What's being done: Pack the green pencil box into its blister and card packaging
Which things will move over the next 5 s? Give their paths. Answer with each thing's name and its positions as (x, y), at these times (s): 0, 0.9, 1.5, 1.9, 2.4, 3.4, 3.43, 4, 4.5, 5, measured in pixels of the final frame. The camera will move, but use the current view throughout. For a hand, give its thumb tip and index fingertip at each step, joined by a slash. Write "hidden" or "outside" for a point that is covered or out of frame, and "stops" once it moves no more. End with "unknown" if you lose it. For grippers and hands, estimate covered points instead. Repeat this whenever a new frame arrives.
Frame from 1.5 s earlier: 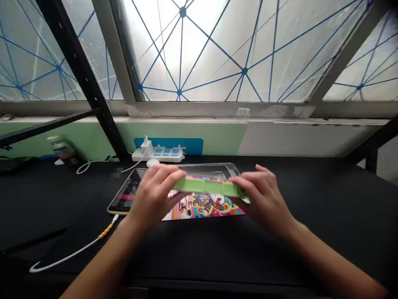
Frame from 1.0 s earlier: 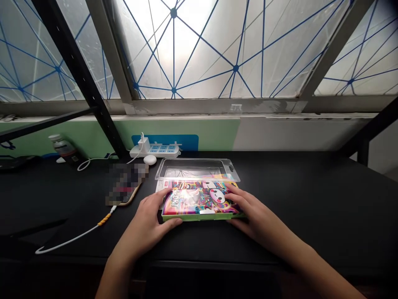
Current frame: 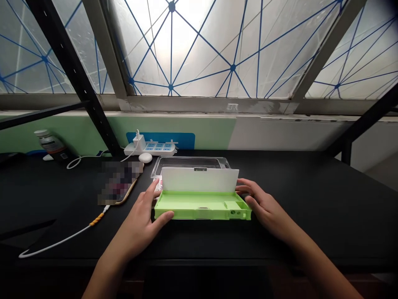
green pencil box with cartoon lids: (202, 204) (202, 202) (199, 200) (200, 200) (199, 202) (202, 198) (202, 198) (191, 160) (193, 166) (185, 164)
left hand: (168, 209)/(158, 181) (167, 204)/(164, 204) (169, 214)/(159, 178) (169, 211)/(157, 176) (168, 210)/(166, 188) (169, 212)/(156, 180) (170, 213)/(157, 180) (174, 168)/(169, 153) (187, 174)/(179, 159) (187, 168)/(183, 159)
right hand: (244, 196)/(237, 183) (238, 195)/(237, 204) (195, 191)/(193, 188) (198, 181)/(194, 184) (225, 247)/(221, 226) (241, 211)/(238, 189) (242, 211)/(238, 189) (221, 168)/(217, 159) (214, 184)/(209, 179) (208, 213)/(205, 201)

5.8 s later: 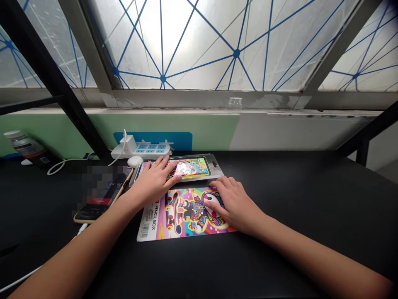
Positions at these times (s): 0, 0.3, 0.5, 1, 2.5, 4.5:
green pencil box with cartoon lids: (178, 169) (177, 169) (179, 172) (176, 182) (201, 195) (194, 187)
clear plastic blister tray: (181, 169) (180, 169) (183, 173) (179, 184) (204, 197) (196, 190)
colorful printed backing card: (190, 213) (201, 237) (221, 219) (250, 190) (245, 201) (194, 194)
right hand: (206, 199)/(210, 191) (210, 201)/(221, 201) (228, 184)/(239, 187) (230, 175)/(230, 174) (227, 181)/(228, 181) (228, 200)/(214, 191)

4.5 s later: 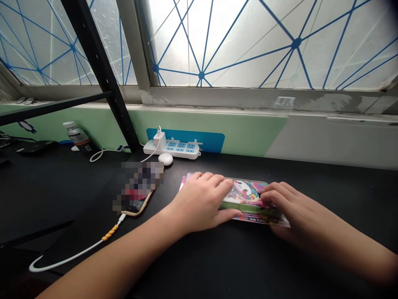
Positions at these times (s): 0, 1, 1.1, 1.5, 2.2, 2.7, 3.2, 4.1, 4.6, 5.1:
green pencil box with cartoon lids: (233, 197) (248, 188) (246, 195) (241, 200) (233, 197) (227, 194) (223, 191) (224, 182) (224, 184) (232, 177)
clear plastic blister tray: (236, 201) (255, 192) (253, 198) (248, 206) (238, 201) (232, 197) (230, 195) (230, 183) stops
colorful printed backing card: (236, 206) (246, 178) (243, 185) (235, 188) (242, 194) (296, 201) (339, 217) (233, 227) stops
left hand: (241, 214)/(230, 188) (230, 198)/(237, 172) (225, 197)/(232, 177) (226, 210)/(224, 196) (238, 224)/(225, 177) (237, 220)/(224, 178) (221, 200)/(213, 175) (215, 185)/(213, 170) (216, 185)/(212, 170) (210, 185)/(208, 171)
right hand: (275, 220)/(258, 206) (270, 205)/(276, 187) (272, 204)/(273, 194) (266, 208)/(254, 194) (248, 236)/(234, 197) (271, 226)/(257, 194) (309, 215)/(283, 196) (205, 231)/(197, 227) (237, 187)/(237, 176) (259, 189)/(258, 183)

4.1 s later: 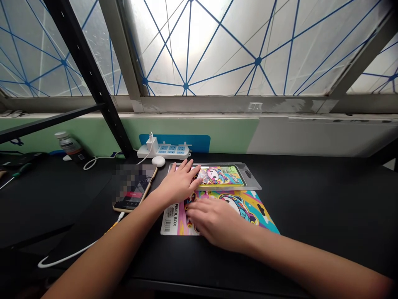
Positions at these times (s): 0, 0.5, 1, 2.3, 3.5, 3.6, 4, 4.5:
green pencil box with cartoon lids: (210, 176) (209, 178) (213, 170) (230, 226) (224, 212) (222, 212) (218, 211) (223, 208)
left hand: (201, 179)/(200, 167) (202, 179)/(199, 167) (196, 178)/(194, 167) (193, 239)/(175, 189) (189, 227)/(183, 193) (189, 227)/(183, 191) (187, 226)/(180, 190) (182, 224)/(184, 194)
right hand: (193, 215)/(187, 213) (221, 179)/(221, 171) (234, 178)/(233, 173) (266, 196)/(256, 198) (212, 207)/(214, 201) (212, 201)/(212, 201) (220, 203)/(217, 194) unknown

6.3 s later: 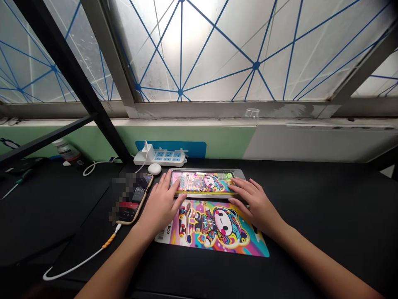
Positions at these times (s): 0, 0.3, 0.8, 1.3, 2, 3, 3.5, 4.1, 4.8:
green pencil box with cartoon lids: (204, 184) (204, 184) (194, 182) (192, 188) (196, 191) (216, 207) hidden hidden (215, 195)
clear plastic blister tray: (207, 183) (209, 184) (199, 183) (195, 189) (199, 194) (219, 209) (216, 210) (224, 211) (217, 199)
colorful printed backing card: (210, 225) (211, 224) (222, 249) (269, 211) (285, 214) (269, 220) (231, 211) (229, 210) (217, 206)
left hand: (184, 194)/(181, 180) (208, 192)/(203, 175) (199, 186)/(194, 173) (199, 187)/(195, 182) (200, 190)/(201, 179) (188, 171)/(193, 174) (175, 165)/(189, 172) (207, 196)/(198, 189) (201, 209)/(201, 179)
right hand: (234, 198)/(229, 190) (212, 232)/(207, 210) (219, 218)/(225, 222) (256, 188)/(261, 194) (253, 192)/(255, 195) (248, 205)/(244, 193) (207, 198)/(211, 190) (241, 199)/(252, 197) (231, 208)/(232, 204)

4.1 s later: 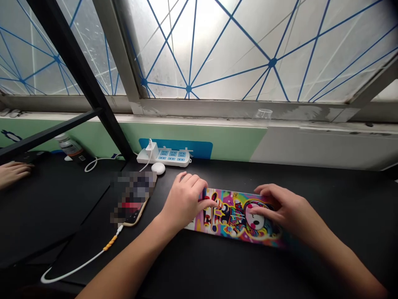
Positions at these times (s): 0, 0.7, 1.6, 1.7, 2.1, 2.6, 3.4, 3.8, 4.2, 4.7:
green pencil box with cartoon lids: hidden (223, 200) (225, 202) (224, 205) (216, 202) (206, 199) (204, 192) (209, 190) (210, 190) (212, 191)
clear plastic blister tray: (233, 218) (227, 205) (228, 206) (227, 208) (218, 204) (208, 200) (210, 195) (214, 191) stops
colorful printed backing card: (236, 216) (226, 211) (222, 194) (221, 194) (221, 198) (255, 201) (335, 232) (237, 250) (226, 236) (225, 242)
left hand: (216, 201)/(206, 193) (208, 214)/(208, 182) (208, 203)/(212, 196) (207, 205)/(212, 197) (217, 221)/(214, 188) (220, 222)/(210, 182) (206, 201)/(205, 182) (210, 195)/(209, 180) (209, 194)/(211, 183) (203, 192)/(203, 181)
right hand: (252, 206)/(264, 204) (241, 215)/(241, 210) (250, 207)/(241, 198) (248, 208)/(238, 198) (223, 219)/(217, 196) (256, 227)/(249, 200) (302, 225)/(287, 204) (203, 275)/(191, 248) (200, 235)/(196, 233) (230, 194)/(228, 182)

